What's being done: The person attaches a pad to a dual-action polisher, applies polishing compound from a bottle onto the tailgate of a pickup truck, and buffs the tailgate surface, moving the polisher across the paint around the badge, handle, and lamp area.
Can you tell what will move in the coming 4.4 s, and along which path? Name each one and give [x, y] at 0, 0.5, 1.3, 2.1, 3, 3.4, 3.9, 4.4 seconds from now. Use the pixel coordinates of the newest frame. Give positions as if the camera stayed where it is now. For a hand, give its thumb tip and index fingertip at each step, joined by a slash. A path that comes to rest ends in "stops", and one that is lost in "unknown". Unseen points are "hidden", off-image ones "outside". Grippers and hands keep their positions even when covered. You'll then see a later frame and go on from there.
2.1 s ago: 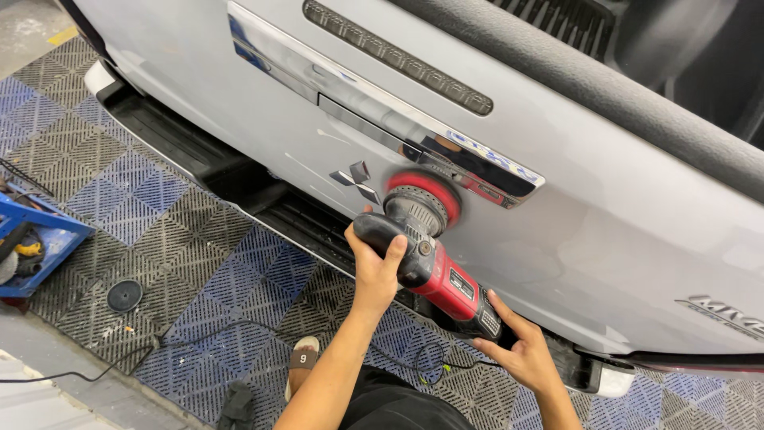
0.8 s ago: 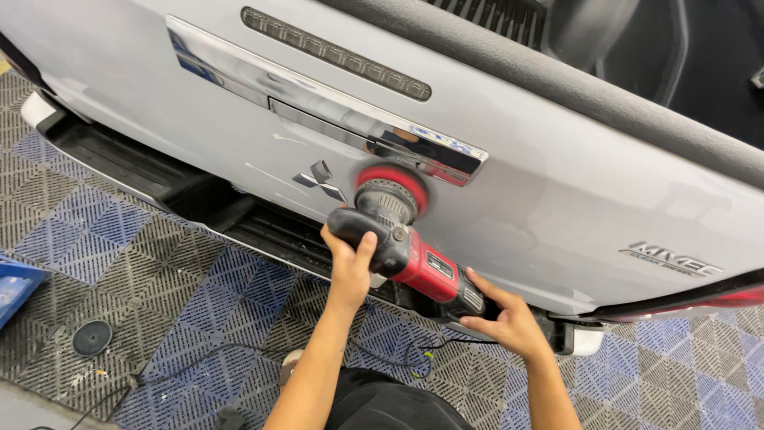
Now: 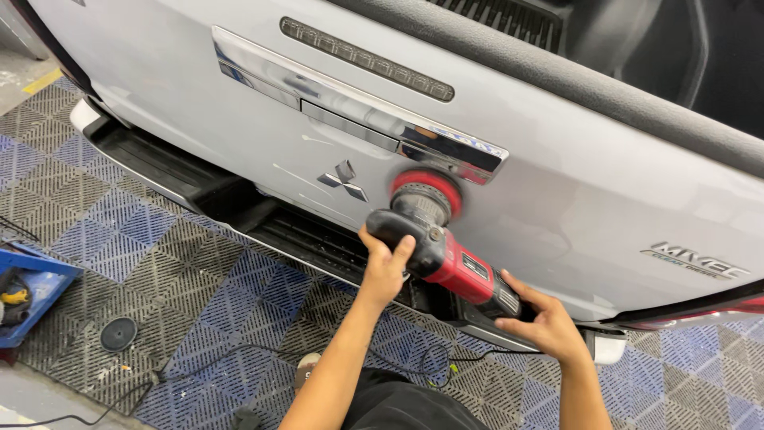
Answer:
red and black dual-action polisher: [439, 253] [399, 239] [437, 260] [484, 276] [426, 254] [493, 282] [433, 262] [411, 250]
left hand: [408, 239]/[385, 218] [365, 217]/[347, 195] [405, 244]/[379, 220] [460, 263]/[422, 224] [400, 237]/[366, 206] [464, 275]/[430, 246] [402, 250]/[380, 233] [375, 238]/[362, 224]
right hand: [499, 325]/[503, 274] [453, 320]/[462, 267] [485, 339]/[494, 288] [527, 355]/[535, 304] [478, 332]/[486, 284] [543, 354]/[549, 305] [491, 334]/[497, 286] [468, 329]/[475, 278]

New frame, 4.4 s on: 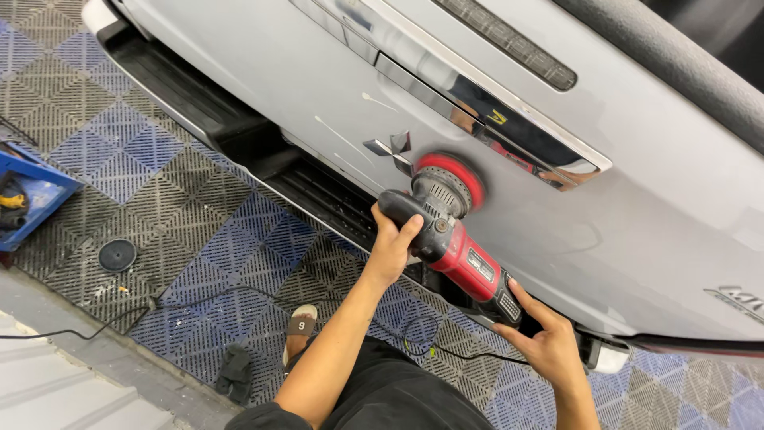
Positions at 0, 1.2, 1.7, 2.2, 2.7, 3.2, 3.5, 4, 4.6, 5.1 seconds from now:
red and black dual-action polisher: [451, 239] [501, 284] [485, 258] [487, 256] [539, 292] [449, 232] [499, 263] [535, 294] [440, 229] [455, 252]
left hand: [418, 221]/[401, 200] [477, 279]/[441, 245] [458, 245]/[425, 210] [462, 239]/[423, 198] [525, 277]/[475, 225] [424, 211]/[397, 182] [477, 245]/[443, 208] [520, 290]/[475, 238] [408, 204]/[385, 173] [422, 227]/[398, 197]
right hand: [497, 329]/[514, 280] [546, 360]/[558, 316] [525, 336]/[541, 292] [517, 336]/[535, 290] [552, 366]/[569, 322] [492, 317]/[508, 273] [531, 342]/[547, 297] [558, 364]/[574, 321] [478, 320]/[501, 273] [492, 331]/[511, 285]

